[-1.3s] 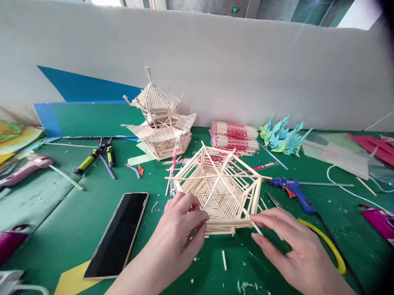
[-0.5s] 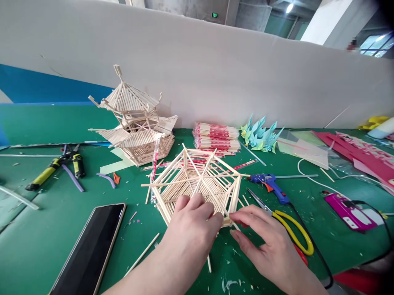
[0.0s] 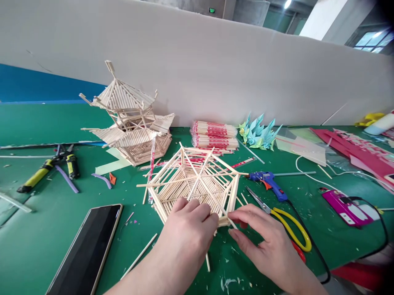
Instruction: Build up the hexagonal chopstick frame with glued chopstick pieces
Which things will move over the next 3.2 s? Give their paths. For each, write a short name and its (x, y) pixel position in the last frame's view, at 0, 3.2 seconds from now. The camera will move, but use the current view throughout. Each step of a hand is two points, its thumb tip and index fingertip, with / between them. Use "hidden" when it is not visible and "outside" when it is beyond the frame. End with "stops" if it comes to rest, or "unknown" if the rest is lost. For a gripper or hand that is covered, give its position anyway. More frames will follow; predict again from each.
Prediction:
short wooden chopstick piece: (222, 220) outside
left hand: (210, 224)/(213, 233) outside

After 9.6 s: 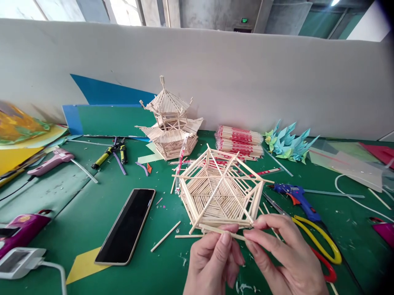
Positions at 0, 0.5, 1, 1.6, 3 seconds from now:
short wooden chopstick piece: (224, 233) (219, 223) (216, 219) (216, 216) (228, 216)
left hand: (230, 233)/(242, 230) (228, 227)/(245, 237) (186, 244)/(196, 233) (203, 221)/(211, 214) (209, 216)/(217, 219)
right hand: (251, 244)/(243, 237) (237, 222)/(229, 221) (234, 221)/(228, 227) (234, 219)/(228, 224) (253, 220)/(244, 215)

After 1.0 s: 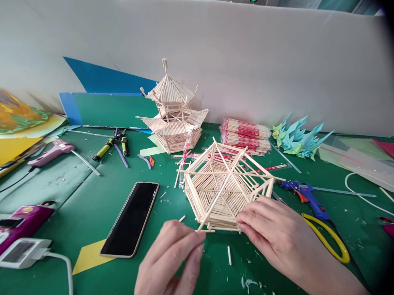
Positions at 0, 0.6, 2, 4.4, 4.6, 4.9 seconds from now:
short wooden chopstick piece: (225, 219) (225, 215) (238, 216) hidden (178, 252) (171, 248)
blue hot glue gun: (303, 193) (303, 193) (303, 193) (335, 186) (360, 185) (348, 198)
left hand: (194, 245)/(206, 236) (211, 220)/(220, 213) (218, 215)/(225, 218) unknown
right hand: (245, 222)/(238, 227) (244, 219)/(238, 225) (265, 221)/(255, 215) (331, 191)/(326, 195) (356, 188)/(349, 189) (341, 209)/(325, 196)

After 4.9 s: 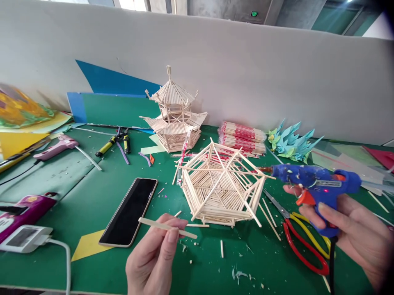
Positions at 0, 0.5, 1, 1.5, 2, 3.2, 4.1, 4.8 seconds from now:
short wooden chopstick piece: (167, 229) (165, 233) (183, 241) (190, 230) stops
blue hot glue gun: (317, 185) (277, 198) (266, 211) (257, 210) (260, 209) (258, 208) hidden (259, 208)
left hand: (176, 232)/(185, 231) (173, 239)/(182, 234) (187, 241)/(197, 230) (192, 232)/(201, 225) stops
right hand: (318, 200)/(307, 190) (279, 218)/(287, 235) (271, 234)/(262, 216) (261, 228)/(253, 212) stops

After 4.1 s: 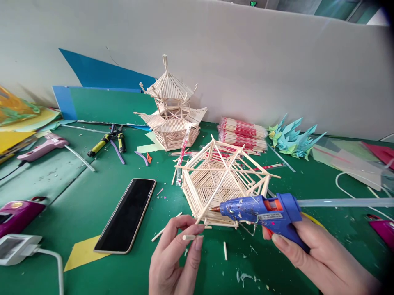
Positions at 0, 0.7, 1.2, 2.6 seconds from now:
blue hot glue gun: hidden (269, 212) (271, 214) (290, 220)

